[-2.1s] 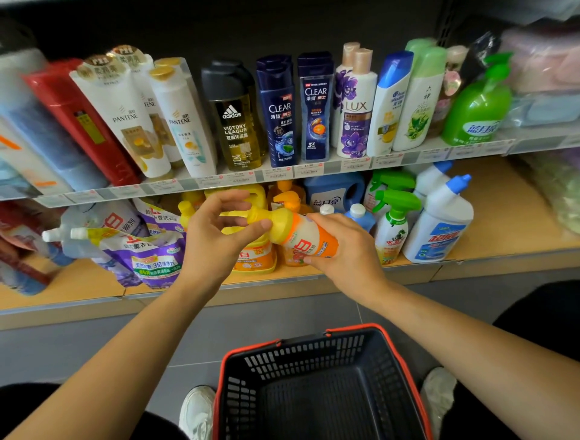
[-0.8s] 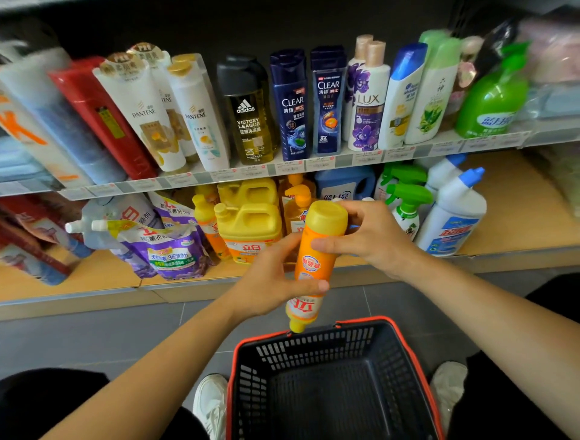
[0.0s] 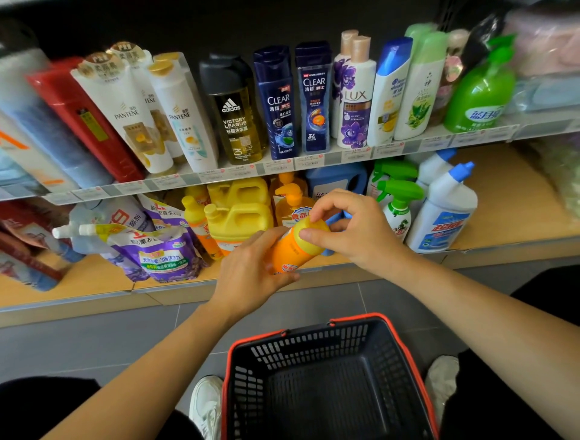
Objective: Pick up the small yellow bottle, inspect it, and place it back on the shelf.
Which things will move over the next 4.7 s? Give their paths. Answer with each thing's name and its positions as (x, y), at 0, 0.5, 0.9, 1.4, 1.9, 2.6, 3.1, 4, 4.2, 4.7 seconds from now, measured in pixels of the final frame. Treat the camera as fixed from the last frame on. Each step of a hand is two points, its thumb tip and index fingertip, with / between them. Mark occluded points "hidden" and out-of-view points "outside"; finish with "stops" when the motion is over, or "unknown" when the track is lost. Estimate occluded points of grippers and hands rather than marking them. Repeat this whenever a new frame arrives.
small yellow bottle with orange label: (290, 251) (282, 254) (289, 255) (246, 230) (237, 280) (274, 288) (286, 298) (265, 292) stops
small yellow bottle with orange label: (201, 227) (201, 227) (201, 227) (201, 227) (201, 227) (193, 230) (195, 250) (277, 260) (276, 261) (281, 255)
left hand: (302, 276)/(290, 227) (303, 272)/(279, 230) (301, 263)/(284, 227) (249, 225)/(237, 213) (215, 265)/(214, 274) (199, 234)/(190, 204) (192, 225)/(188, 211) (252, 216)/(264, 205) (245, 214)/(260, 192) (259, 230)/(259, 207)
right hand: (302, 233)/(311, 223) (314, 211)/(305, 202) (313, 212)/(312, 193) (306, 289)/(295, 261) (280, 255)/(279, 245) (286, 286)/(288, 280) (295, 295)/(295, 283) (271, 263)/(268, 236) (274, 252)/(256, 239) (271, 266)/(279, 235)

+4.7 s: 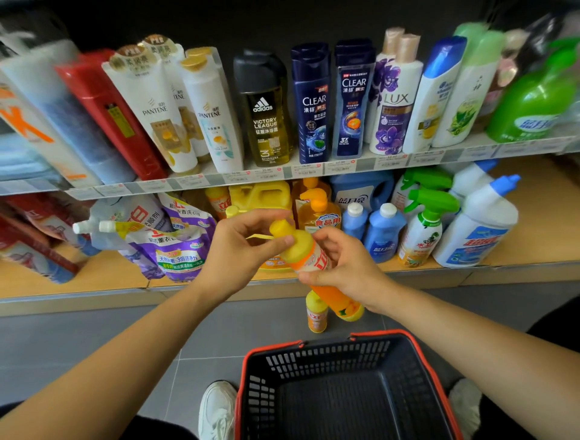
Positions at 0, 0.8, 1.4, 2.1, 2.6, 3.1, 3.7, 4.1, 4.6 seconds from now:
small yellow bottle with orange label: (317, 270) (318, 271) (313, 253) (295, 292) (302, 271) (311, 247) (325, 232) (337, 273) (331, 268)
left hand: (290, 239)/(289, 215) (296, 238)/(302, 212) (298, 253)/(281, 231) (291, 239)/(301, 215) (257, 205)/(266, 190) (308, 281)/(313, 263) (299, 255)/(289, 234) (323, 255)/(320, 221) (296, 230)/(310, 214)
right hand: (298, 278)/(307, 245) (293, 274)/(299, 229) (299, 273)/(305, 228) (300, 275)/(291, 239) (302, 260)/(293, 241) (319, 232)/(314, 217) (355, 228)/(352, 243) (321, 290)/(315, 248) (319, 285)/(315, 238)

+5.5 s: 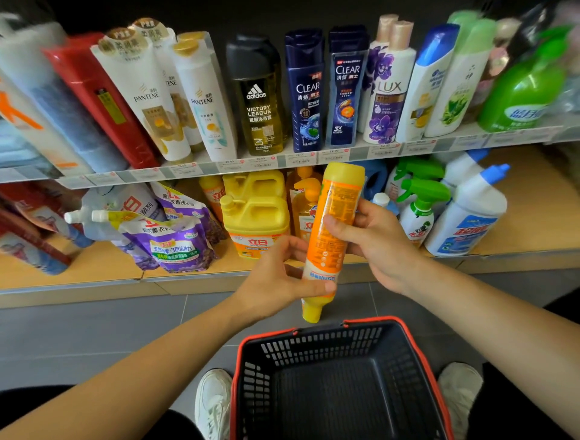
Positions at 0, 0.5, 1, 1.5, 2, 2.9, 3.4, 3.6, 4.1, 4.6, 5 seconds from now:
small yellow bottle with orange label: (328, 240) (318, 238) (312, 248) (313, 251) (284, 248) (244, 315) stops
small yellow bottle with orange label: (212, 193) (212, 193) (212, 193) (212, 193) (212, 193) (212, 193) (212, 193) (212, 193) (205, 195) (214, 198) (205, 219)
purple detergent refill pouch: (169, 242) (169, 242) (169, 242) (169, 242) (169, 242) (169, 242) (169, 242) (169, 242) (160, 228) (158, 227) (157, 234)
left hand: (331, 286)/(313, 252) (325, 262)/(324, 238) (327, 270)/(305, 227) (302, 258)/(313, 237) (260, 278)/(250, 251) (244, 309)/(235, 287) (247, 297)/(241, 287) (224, 238)/(226, 231) (219, 206)/(197, 184) (225, 199)/(210, 183) (221, 226)/(211, 205)
right hand: (326, 221)/(325, 207) (329, 222)/(327, 201) (326, 219)/(326, 207) (332, 204)/(334, 184) (320, 234)/(323, 220) (273, 249)/(261, 208) (265, 238)/(258, 200) (245, 223)/(242, 192) (238, 209)/(246, 197) (241, 210)/(250, 197) (242, 211)/(248, 198)

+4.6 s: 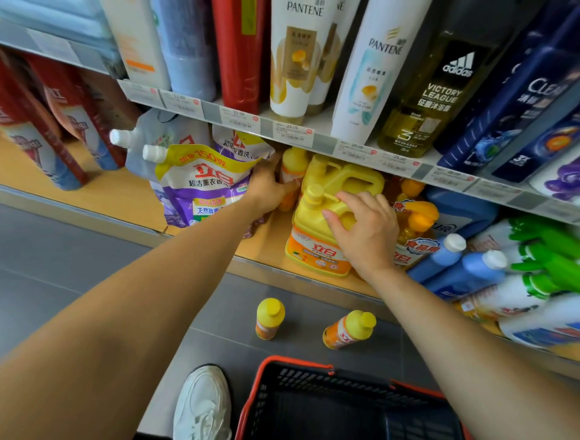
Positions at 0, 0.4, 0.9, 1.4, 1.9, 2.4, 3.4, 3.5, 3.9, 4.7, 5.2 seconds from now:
small yellow bottle with orange label: (291, 177) (276, 201) (289, 225) (455, 341) (498, 423) (507, 409) (514, 395) (520, 394) (511, 376) (468, 293) (480, 287)
left hand: (300, 182)/(287, 156) (288, 214)/(283, 184) (307, 231)/(293, 201) (477, 278)/(464, 242) (503, 289)/(516, 273) (511, 319)/(533, 302) (468, 266)/(502, 267) (497, 287)/(508, 259) (506, 279)/(481, 264) (443, 240)/(414, 211) (415, 247)/(393, 230)
right hand: (328, 208)/(340, 195) (329, 210)/(338, 195) (322, 244)/(333, 189) (415, 370)/(427, 304) (467, 415)/(437, 362) (449, 398)/(459, 349) (468, 387)/(477, 341) (475, 383)/(476, 342) (478, 436)/(478, 344) (500, 373)/(497, 329) (512, 364)/(560, 317)

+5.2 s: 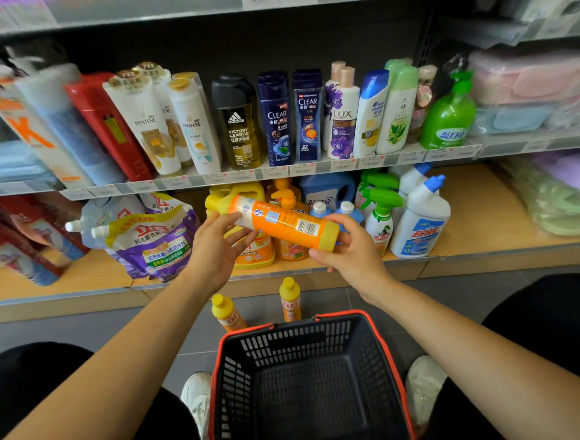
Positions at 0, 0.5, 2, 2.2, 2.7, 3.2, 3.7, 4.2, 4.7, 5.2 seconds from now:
small yellow bottle with orange label: (276, 220) (273, 218) (301, 264) (301, 259) (292, 249) (296, 247) (294, 250) (235, 236) (225, 253) (239, 265)
left hand: (243, 215)/(239, 212) (239, 208)/(239, 206) (304, 288)/(301, 251) (303, 284)/(297, 246) (297, 272)/(288, 239) (301, 269)/(290, 239) (300, 265)/(291, 241) (249, 227)/(256, 227) (225, 264)/(229, 273) (227, 308)/(217, 298)
right hand: (308, 253)/(323, 219) (311, 245)/(323, 216) (307, 241)/(311, 222) (307, 239)/(312, 228) (310, 229)/(299, 208) (305, 239)/(308, 219) (318, 223)/(312, 207) (287, 276)/(288, 240) (273, 228)/(277, 217) (266, 253)/(267, 241)

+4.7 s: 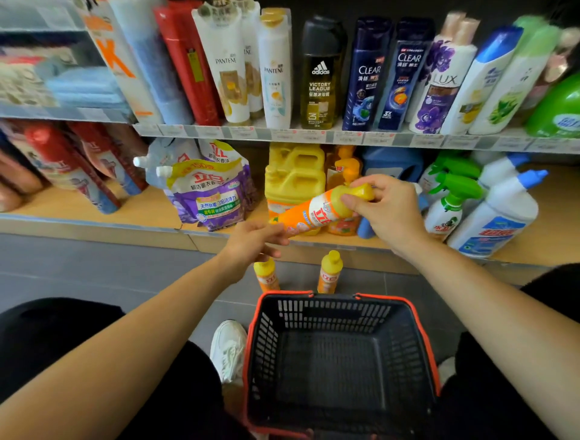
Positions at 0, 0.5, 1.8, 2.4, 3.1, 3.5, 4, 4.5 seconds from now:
small yellow bottle with orange label: (266, 275) (268, 274) (192, 198) (225, 188) (247, 189) (248, 189) (248, 181) (250, 169)
small yellow bottle with orange label: (317, 210) (321, 228) (218, 185) (239, 155) stops
left hand: (283, 225)/(284, 234) (269, 268)/(261, 256) (203, 185)/(207, 172) (233, 177)/(240, 164) (263, 212)/(246, 192) (261, 217)/(250, 201) (263, 206)/(251, 190) (319, 265)/(317, 245)
right hand: (342, 197)/(349, 185) (325, 221)/(328, 210) (237, 171)/(240, 155) (279, 196)/(281, 164) (285, 201)/(286, 169) stops

